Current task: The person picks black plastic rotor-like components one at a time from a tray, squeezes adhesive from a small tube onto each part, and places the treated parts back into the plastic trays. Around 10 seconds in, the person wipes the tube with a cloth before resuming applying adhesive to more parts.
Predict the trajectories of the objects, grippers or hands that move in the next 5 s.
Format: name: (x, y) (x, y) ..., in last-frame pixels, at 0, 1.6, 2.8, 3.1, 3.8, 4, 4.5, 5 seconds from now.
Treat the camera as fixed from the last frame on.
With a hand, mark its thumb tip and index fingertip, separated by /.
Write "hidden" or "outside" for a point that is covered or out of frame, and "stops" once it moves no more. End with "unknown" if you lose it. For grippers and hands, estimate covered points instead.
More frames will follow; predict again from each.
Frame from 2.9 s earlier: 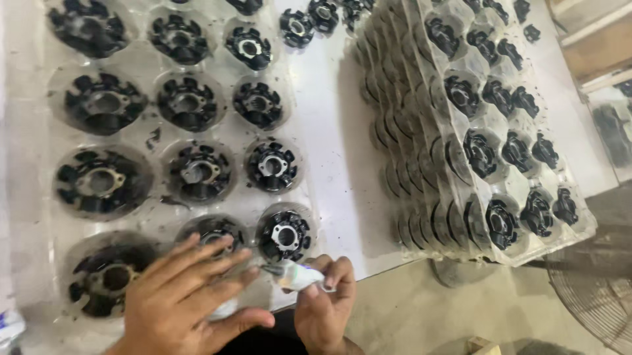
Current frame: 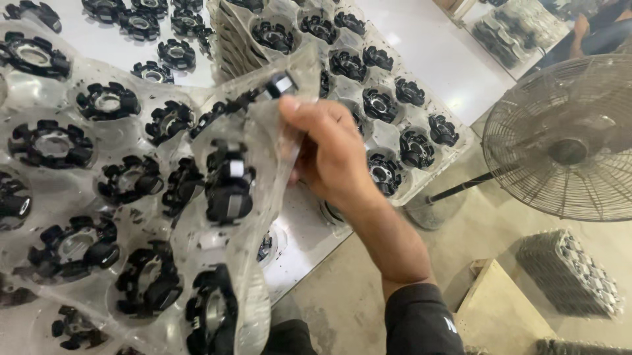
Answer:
clear plastic tray of rotors: (133, 187) (373, 82) (207, 114) stops
right hand: (298, 105)/(293, 139) (492, 188)/(473, 184) outside outside outside outside outside outside

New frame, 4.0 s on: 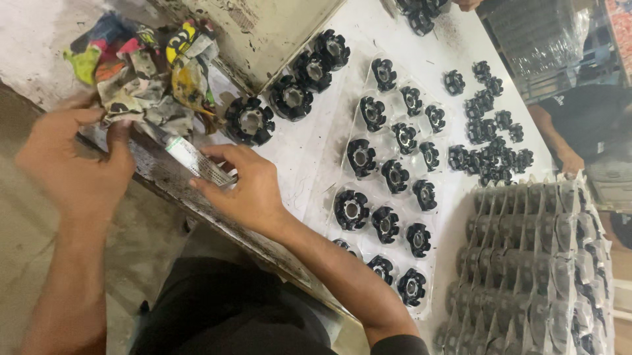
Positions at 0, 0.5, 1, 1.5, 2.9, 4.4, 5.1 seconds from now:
long white and blue adhesive tube: (197, 163) (209, 165) (211, 177) (227, 198) (261, 217) (266, 230) (267, 227)
stained multicolored cloth: (146, 77) (155, 99) (161, 147) (170, 149) (219, 166) (235, 173) (235, 168)
left hand: (121, 132)/(99, 123) (138, 143)/(132, 125) (144, 173)/(130, 166) (180, 190)/(173, 183) (239, 184)/(223, 176) (261, 199)/(245, 184) (265, 193)/(250, 183)
right hand: (194, 182)/(205, 148) (211, 183)/(213, 153) (235, 200)/(245, 173) (276, 207)/(267, 193) (285, 242)/(283, 238) (288, 246)/(278, 253) (280, 250)/(268, 250)

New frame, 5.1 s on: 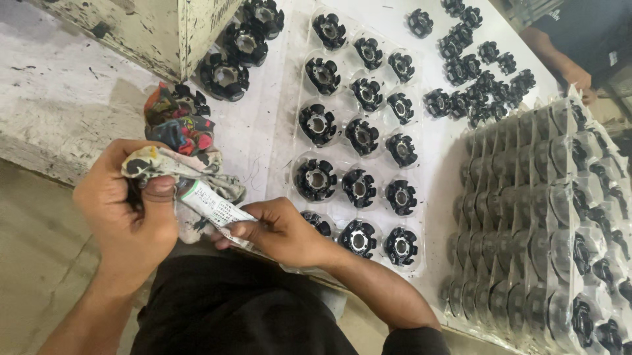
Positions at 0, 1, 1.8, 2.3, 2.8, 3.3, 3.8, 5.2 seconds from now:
long white and blue adhesive tube: (215, 209) (221, 209) (217, 220) (228, 214) (239, 217) (250, 242) (253, 223) (336, 210)
stained multicolored cloth: (181, 158) (191, 163) (205, 170) (210, 165) (232, 167) (251, 183) (222, 175) (136, 81)
left hand: (168, 168)/(166, 164) (175, 163)/(175, 161) (179, 136)/(200, 142) (192, 136)/(204, 134) (218, 137)/(232, 146) (240, 160)/(257, 167) (204, 179)/(207, 170) (143, 83)/(125, 71)
right hand: (231, 229)/(222, 231) (233, 243)/(229, 245) (255, 275)/(252, 276) (259, 256)/(262, 261) (260, 266)/(258, 267) (250, 308)/(233, 288) (268, 264)/(281, 212) (346, 219)/(340, 202)

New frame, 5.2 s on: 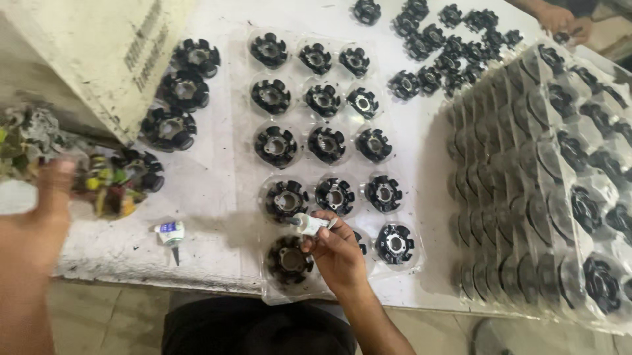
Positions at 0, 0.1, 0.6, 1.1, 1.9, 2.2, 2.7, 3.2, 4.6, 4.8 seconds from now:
long white and blue adhesive tube: (314, 225) (332, 228) (379, 228) (386, 214) (374, 240) (370, 244) (371, 241) (373, 251) (393, 241) (386, 251)
stained multicolored cloth: (69, 163) (121, 192) stops
black rotor-like component: (286, 200) (286, 200) (286, 200) (300, 174) (321, 202) (319, 199) (319, 190) (307, 198) (297, 194) (288, 159)
left hand: (80, 162)/(62, 155) (169, 190)/(156, 177) (308, 229)/(284, 204) (302, 199)/(290, 154) (299, 209)/(322, 181) (309, 209)/(325, 180) (302, 196)/(319, 171) (267, 190)/(297, 165) (293, 172)/(297, 168) (277, 194)/(278, 174)
right hand: (325, 231)/(317, 215) (344, 236)/(336, 219) (387, 242)/(387, 224) (389, 228)/(395, 207) (373, 251)/(397, 238) (370, 250)/(392, 246) (372, 244)/(391, 245) (375, 259)/(398, 258) (394, 253)/(414, 246) (390, 264)/(403, 257)

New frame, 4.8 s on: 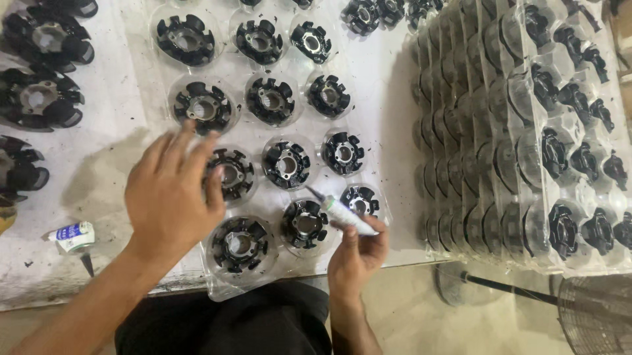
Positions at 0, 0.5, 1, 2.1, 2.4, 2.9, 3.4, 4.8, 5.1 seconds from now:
clear plastic tray of rotors: (270, 101) (269, 81) (275, 76) stops
long white and blue adhesive tube: (346, 216) (243, 226) (343, 200) (320, 239) (313, 251) (301, 238) (308, 243) (330, 263) (356, 255)
black rotor-like component: (239, 244) (239, 244) (178, 177) (111, 237) (140, 264) (118, 248) hidden (166, 202) (208, 214)
left hand: (207, 168)/(203, 143) (161, 118)/(165, 111) (178, 192)/(172, 183) (129, 190)/(187, 135) (180, 224)/(221, 178) (184, 197)/(225, 162) (159, 193)/(198, 155) (147, 171)/(191, 151) (213, 185)/(223, 178)
right hand: (351, 230)/(365, 219) (254, 234)/(267, 222) (355, 211)/(364, 198) (321, 255)/(345, 243) (312, 260)/(337, 256) (300, 240)/(323, 249) (305, 244)/(330, 251) (328, 272)/(355, 271) (358, 269)/(383, 265)

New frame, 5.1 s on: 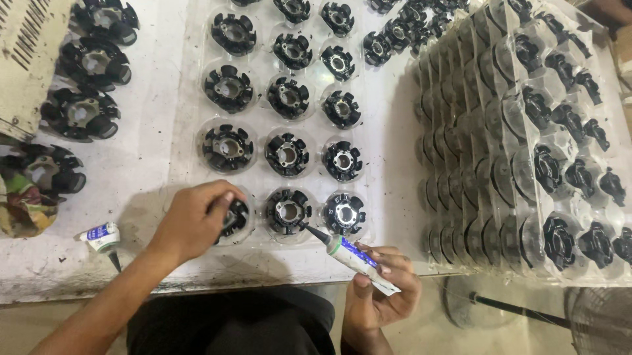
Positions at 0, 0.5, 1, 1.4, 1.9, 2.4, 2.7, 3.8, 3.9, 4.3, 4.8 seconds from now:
long white and blue adhesive tube: (358, 261) (377, 227) (353, 200) (344, 229) (329, 247) (329, 251) (329, 252) (332, 251) (329, 251) (360, 242) (400, 243)
black rotor-like component: (227, 215) (208, 210) stops
black rotor-like component: (286, 155) (294, 156) (323, 233) (261, 195) (275, 215) (273, 203) (271, 201) (265, 202) (265, 201) (276, 154) (298, 151)
left hand: (228, 194)/(237, 188) (314, 179)/(290, 154) (324, 251)/(297, 197) (232, 175)/(266, 144) (277, 211)/(285, 174) (274, 198)/(282, 170) (270, 195)/(279, 169) (226, 176)/(266, 167) (224, 173)/(266, 166) (247, 125)/(270, 125) (310, 185)/(301, 172)
right hand: (360, 274)/(384, 271) (388, 241)/(399, 230) (359, 213)/(367, 201) (343, 237)/(364, 232) (327, 252)/(348, 261) (326, 255)/(346, 266) (325, 255)/(345, 266) (328, 255)/(348, 267) (326, 254)/(347, 267) (356, 250)/(379, 257) (397, 255)/(419, 259)

